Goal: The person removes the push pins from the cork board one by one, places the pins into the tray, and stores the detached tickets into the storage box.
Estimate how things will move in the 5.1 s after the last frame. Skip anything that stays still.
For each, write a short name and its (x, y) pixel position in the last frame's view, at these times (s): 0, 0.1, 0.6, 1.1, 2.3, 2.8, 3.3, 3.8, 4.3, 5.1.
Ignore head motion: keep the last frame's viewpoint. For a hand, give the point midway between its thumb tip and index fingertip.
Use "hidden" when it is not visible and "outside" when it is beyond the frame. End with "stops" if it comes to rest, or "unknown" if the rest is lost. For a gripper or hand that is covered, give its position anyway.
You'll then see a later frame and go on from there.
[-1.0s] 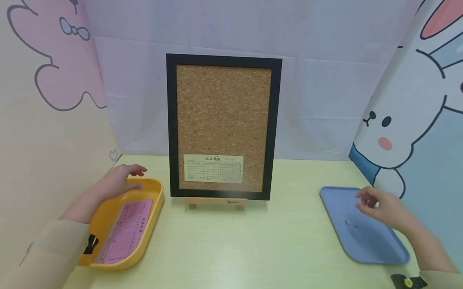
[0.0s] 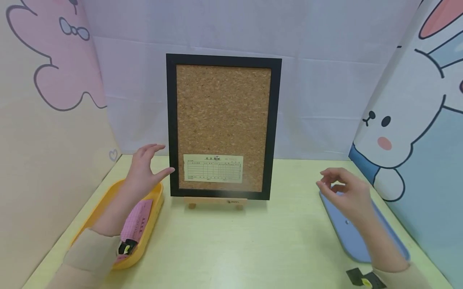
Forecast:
left hand: (167, 158) (168, 157) (176, 157) (182, 159) (186, 159) stops
right hand: (319, 181) (314, 179) (283, 171) (253, 168) (218, 159) stops

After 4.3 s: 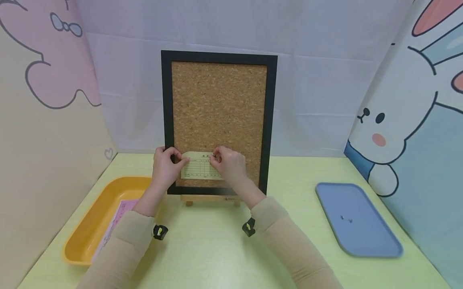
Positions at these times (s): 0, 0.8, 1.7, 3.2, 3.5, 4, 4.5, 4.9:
yellow paper ticket: (209, 166) (209, 166) (210, 166) (199, 169) (189, 172) (175, 175) (152, 182) (133, 188)
small metal push pin: (213, 154) (213, 155) (218, 156) (279, 152) (297, 150) (324, 155) (343, 164) (354, 173)
left hand: (183, 160) (183, 160) (183, 160) (169, 158) (166, 158) (154, 154) (137, 155) (121, 156)
right hand: (212, 155) (212, 156) (217, 157) (280, 155) (299, 153) (326, 157) (344, 168) (356, 177)

